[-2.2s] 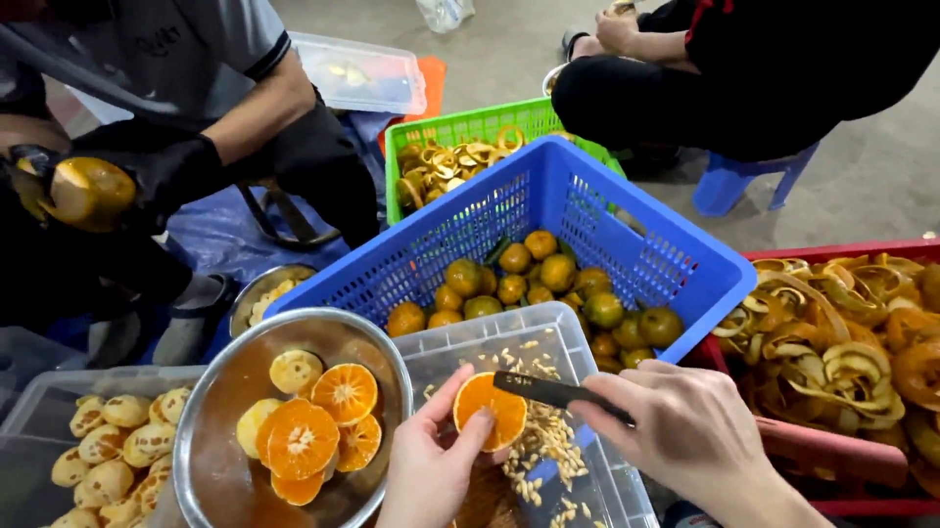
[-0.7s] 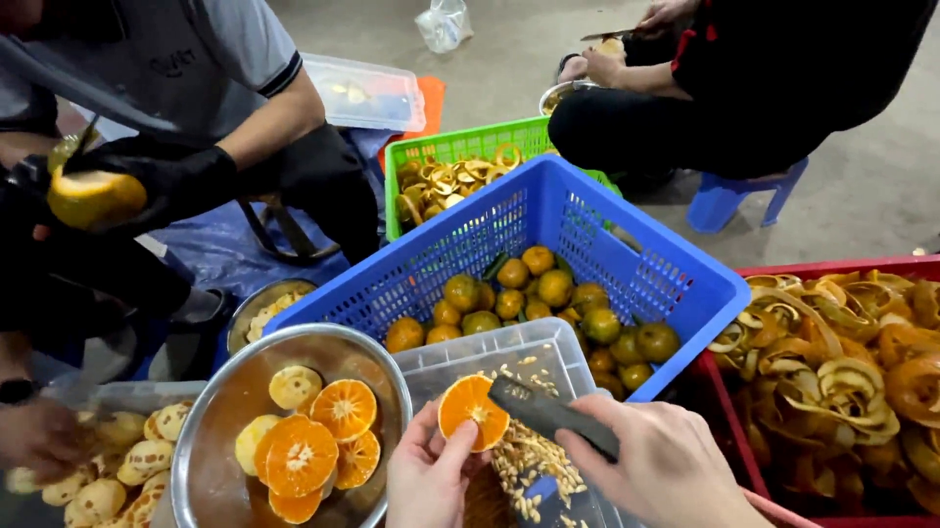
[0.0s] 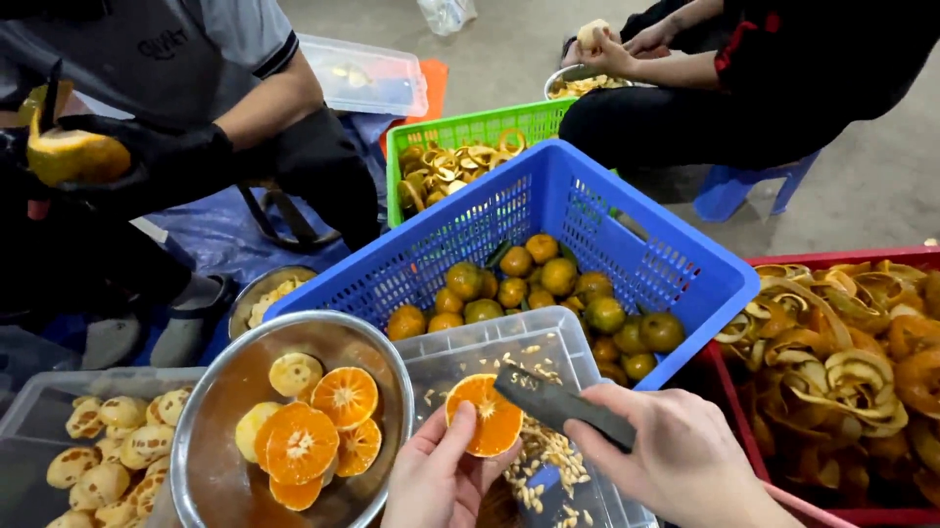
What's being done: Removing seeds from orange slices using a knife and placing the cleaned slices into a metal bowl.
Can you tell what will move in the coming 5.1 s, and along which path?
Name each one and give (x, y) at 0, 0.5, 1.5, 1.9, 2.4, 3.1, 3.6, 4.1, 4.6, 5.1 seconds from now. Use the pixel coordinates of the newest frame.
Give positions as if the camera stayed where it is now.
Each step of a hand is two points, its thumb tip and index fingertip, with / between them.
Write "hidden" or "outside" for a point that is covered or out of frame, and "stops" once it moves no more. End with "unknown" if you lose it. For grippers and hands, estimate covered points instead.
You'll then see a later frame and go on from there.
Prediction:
dark-bladed knife: (562, 408) (567, 393) (559, 387) (558, 386) (551, 414) (553, 417) (543, 428) (541, 439) (556, 413) (542, 423)
peeled orange half: (483, 414) (489, 415) (518, 424) (497, 427) (483, 414) (482, 417) (484, 424) (485, 418) (488, 417) (483, 424)
left hand: (470, 403)/(486, 391) (476, 411)/(480, 405) (489, 416)/(488, 396) (481, 420)/(470, 399) (480, 415)/(459, 388) (475, 414)/(462, 389) (476, 416)/(466, 390) (470, 412)/(469, 390) (488, 423)/(477, 392) (478, 421)/(469, 389)
right hand: (578, 428)/(588, 421) (574, 417)/(586, 409) (563, 410)/(577, 392) (567, 410)/(574, 393) (575, 428)/(577, 415) (581, 426)/(586, 420) (577, 438)/(585, 439) (572, 440)/(583, 447) (586, 426)/(592, 418) (574, 430)/(581, 429)

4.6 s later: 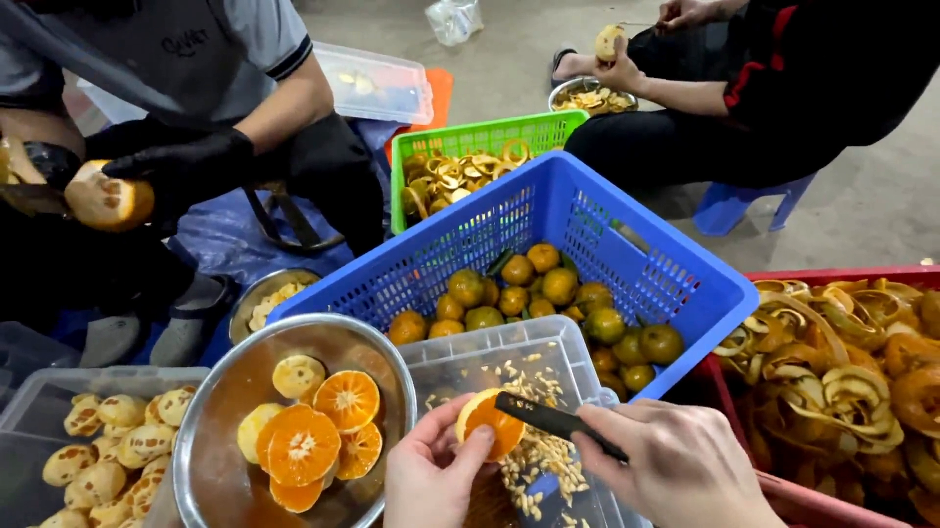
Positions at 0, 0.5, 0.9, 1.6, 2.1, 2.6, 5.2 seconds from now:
dark-bladed knife: (558, 422) (545, 432) (551, 424) (554, 426) (554, 426) (555, 422) (541, 430)
peeled orange half: (491, 425) (486, 432) (488, 436) (491, 437) (490, 438) (490, 437) (464, 427)
left hand: (491, 431)/(480, 400) (481, 429)/(472, 397) (478, 432)/(471, 393) (479, 434)/(474, 395) (479, 435)/(477, 396) (472, 429)/(473, 394) (456, 433)/(452, 412)
right hand: (588, 436)/(594, 429) (576, 440)/(583, 439) (582, 434)/(586, 424) (584, 437)/(594, 433) (584, 437)/(597, 436) (583, 433)/(587, 425) (586, 480)/(579, 445)

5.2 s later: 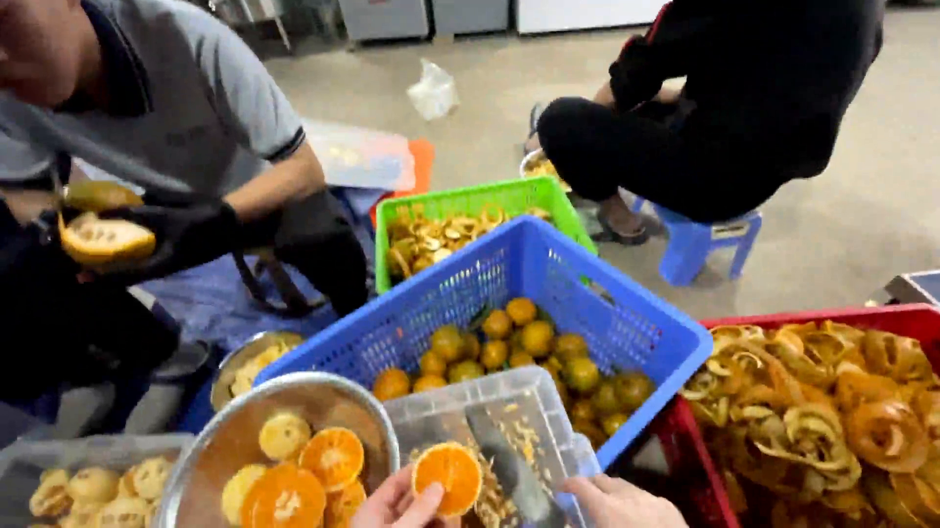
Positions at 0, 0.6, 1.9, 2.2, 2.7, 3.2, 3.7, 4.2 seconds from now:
dark-bladed knife: (521, 477) (504, 433) (519, 418) (534, 450) (520, 432) (509, 450) (525, 429) (524, 458)
peeled orange half: (446, 478) (455, 461) (448, 482) (460, 483) (459, 476) (463, 484) (459, 472) (463, 462)
left hand: (438, 484)/(435, 464) (453, 478)/(435, 432) (436, 480)/(427, 456) (458, 491)/(439, 447) (456, 485)/(442, 441) (454, 487)/(438, 445) (454, 483)/(442, 452) (460, 503)/(461, 485)
right hand: (567, 526)/(559, 490) (546, 481)/(548, 453) (563, 454)/(558, 435) (584, 469)/(559, 461) (571, 468)/(552, 454) (548, 477)/(547, 476) (561, 462)/(556, 443) (560, 491)/(548, 474)

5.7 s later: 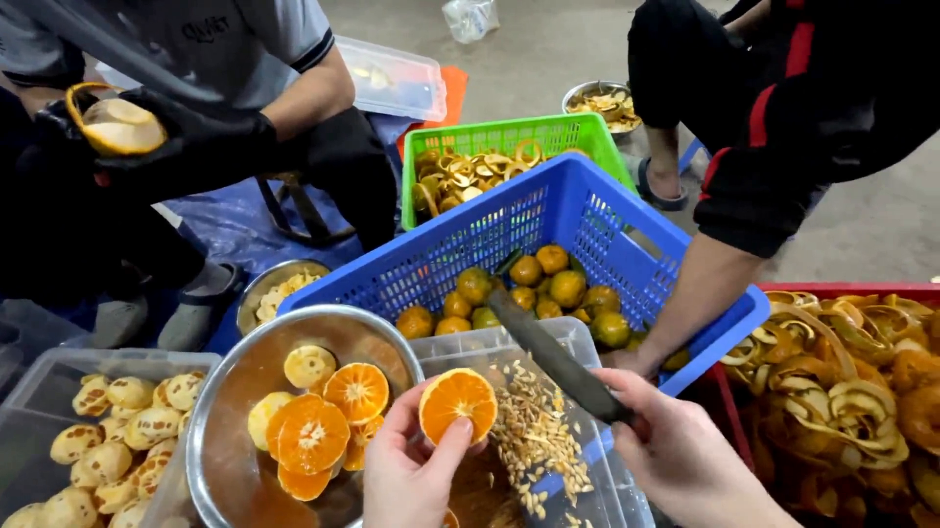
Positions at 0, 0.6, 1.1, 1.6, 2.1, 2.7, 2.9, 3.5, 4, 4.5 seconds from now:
dark-bladed knife: (562, 367) (546, 407) (546, 395) (564, 390) (547, 392) (575, 381) (553, 383) (547, 391) (540, 396) (547, 390)
left hand: (467, 420)/(447, 386) (465, 420)/(445, 391) (465, 410)/(449, 384) (473, 413)/(466, 394) (468, 413)/(458, 395) (473, 417)/(453, 403) (471, 414)/(453, 397) (468, 414)/(449, 395) (478, 417)/(452, 389) (466, 413)/(455, 397)
right hand: (624, 428)/(587, 379) (596, 454)/(553, 404) (619, 435)/(581, 435) (617, 433)/(602, 414) (605, 426)/(594, 420) (626, 419)/(605, 395) (602, 426)/(587, 421) (595, 434)/(586, 426) (589, 439)/(575, 436) (586, 444)/(571, 428)

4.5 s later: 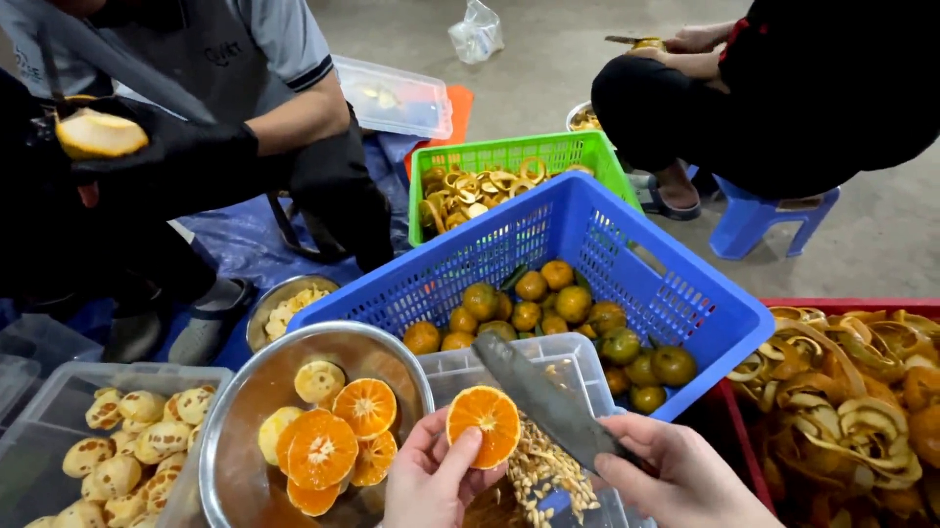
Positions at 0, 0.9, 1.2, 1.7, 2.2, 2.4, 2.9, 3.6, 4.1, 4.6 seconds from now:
dark-bladed knife: (554, 408) outside outside outside outside (603, 489) (648, 490) (646, 491) (594, 507) (564, 453)
peeled orange half: (483, 427) (485, 497) (485, 497) (489, 498) (490, 504) (491, 500) (456, 473) (309, 414) stops
peeled orange half: hidden hidden hidden hidden hidden hidden hidden outside outside (503, 494)
left hand: (474, 430)/(462, 415) outside/(464, 486) outside/(470, 493) outside/(474, 503) outside/(473, 485) outside/(495, 479) (415, 489)/(478, 468) (397, 513)/(387, 473) outside/(431, 506) (515, 511)/(505, 465)
right hand: (593, 462)/(578, 446) outside outside outside outside outside outside/(678, 525) outside outside (645, 507)/(616, 502)

